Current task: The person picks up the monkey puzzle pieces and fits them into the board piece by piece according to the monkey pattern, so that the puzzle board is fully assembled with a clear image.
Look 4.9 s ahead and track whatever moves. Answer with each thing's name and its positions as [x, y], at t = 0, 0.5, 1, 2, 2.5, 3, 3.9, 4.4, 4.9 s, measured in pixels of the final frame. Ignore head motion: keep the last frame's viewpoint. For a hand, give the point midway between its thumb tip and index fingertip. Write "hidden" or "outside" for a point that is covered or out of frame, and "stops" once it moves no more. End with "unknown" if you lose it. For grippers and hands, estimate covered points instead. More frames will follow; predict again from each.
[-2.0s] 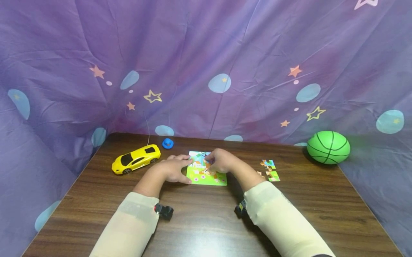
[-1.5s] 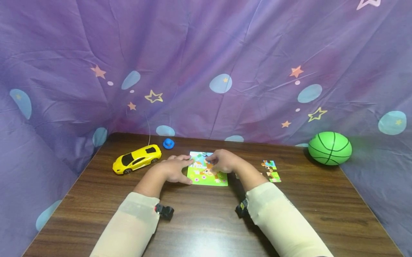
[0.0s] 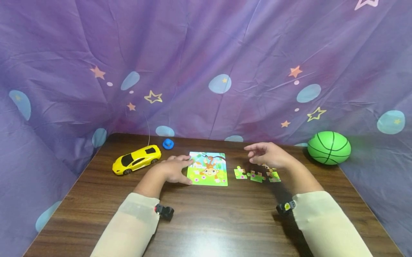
blue and green edge puzzle piece: [269, 164] [269, 164] [269, 164] [269, 162] [262, 158] [241, 160] [220, 159] [219, 165] [219, 166]
right hand: [252, 155] [272, 158] [275, 160] [273, 162] [265, 156] [246, 157] [225, 156] [224, 165] [224, 167]

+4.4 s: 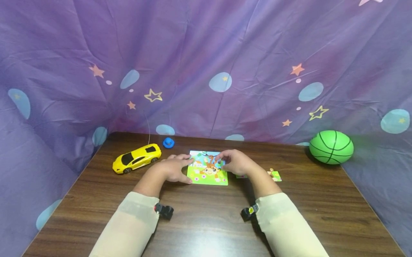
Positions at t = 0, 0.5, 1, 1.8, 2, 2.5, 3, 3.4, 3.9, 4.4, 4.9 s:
right hand: [224, 164] [225, 167] [223, 166] [223, 167] [223, 167] [224, 164] [240, 161] [248, 164] stops

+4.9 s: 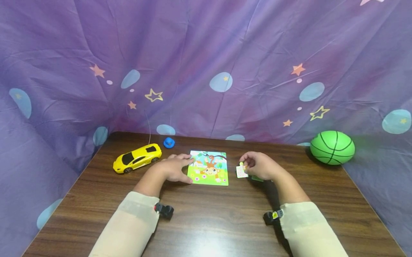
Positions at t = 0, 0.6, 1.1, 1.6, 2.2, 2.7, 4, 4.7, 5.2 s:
green corner puzzle piece with flowers: [242, 171] [218, 170] [198, 171] [196, 172] [194, 176] stops
right hand: [248, 167] [226, 164] [207, 165] [206, 167] [205, 173] [205, 173] [209, 164] [247, 162] [258, 167]

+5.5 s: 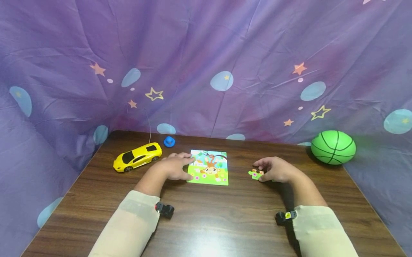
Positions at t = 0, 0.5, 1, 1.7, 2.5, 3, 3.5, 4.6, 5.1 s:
green edge puzzle piece with flower: [257, 174] [256, 174] [247, 171] [217, 172] [205, 174] [206, 177] stops
right hand: [260, 172] [260, 174] [250, 166] [222, 166] [214, 172] [215, 174] [214, 175] [230, 163] [264, 163]

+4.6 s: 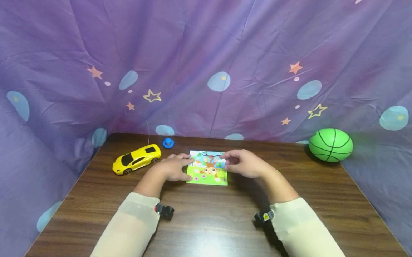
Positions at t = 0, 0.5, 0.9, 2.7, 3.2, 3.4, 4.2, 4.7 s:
green corner puzzle piece with orange patch: [275, 175] [275, 175] [275, 175] [269, 174] [245, 173] [235, 173] [219, 173] [220, 175]
right hand: [229, 162] [263, 162] [280, 164] [272, 171] [250, 168] [242, 168] [227, 169] [227, 168]

